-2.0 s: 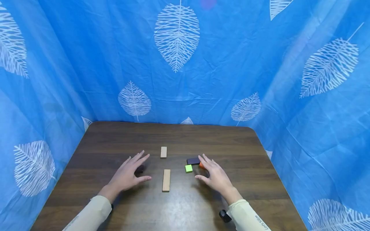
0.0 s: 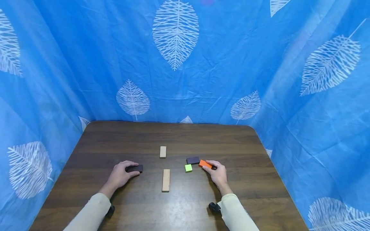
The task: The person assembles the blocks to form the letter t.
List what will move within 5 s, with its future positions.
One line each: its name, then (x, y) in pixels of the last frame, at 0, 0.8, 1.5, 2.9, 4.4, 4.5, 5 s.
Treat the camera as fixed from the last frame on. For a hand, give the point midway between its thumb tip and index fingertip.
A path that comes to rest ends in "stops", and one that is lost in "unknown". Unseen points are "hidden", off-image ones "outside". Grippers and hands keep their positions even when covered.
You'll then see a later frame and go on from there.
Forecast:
dark purple rectangular block: (135, 169) (148, 166) (156, 165) (160, 166) stops
left hand: (139, 169) (152, 167) (160, 165) (168, 168) stops
right hand: (206, 165) (206, 165) (206, 165) (206, 165) (193, 160) stops

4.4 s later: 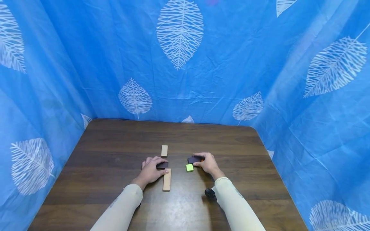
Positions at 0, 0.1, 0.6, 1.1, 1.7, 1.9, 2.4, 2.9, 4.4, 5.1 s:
dark purple rectangular block: (194, 160) (194, 160) (195, 158) (183, 160) (174, 166) stops
left hand: (169, 167) (169, 167) (169, 167) (169, 168) (169, 168) (169, 168) (168, 168) (169, 168) (166, 151) (169, 155)
right hand: (194, 160) (194, 161) (194, 159) (182, 161) (173, 168) (173, 168) (170, 172) stops

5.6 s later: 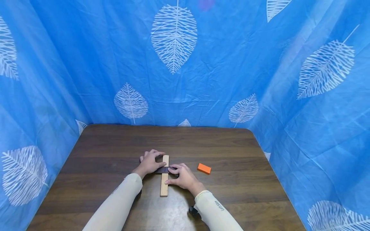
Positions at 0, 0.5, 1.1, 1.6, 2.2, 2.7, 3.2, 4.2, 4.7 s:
lime green square block: hidden hidden hidden (187, 172) (187, 172) (186, 173) (184, 182) (164, 201) (163, 202)
left hand: (166, 159) (167, 169) stops

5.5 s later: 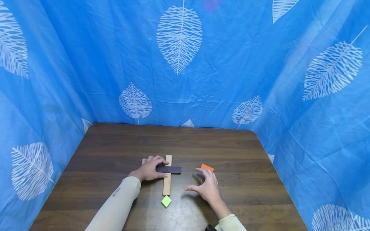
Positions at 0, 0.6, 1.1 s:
right hand: (192, 180) (205, 169) (206, 170)

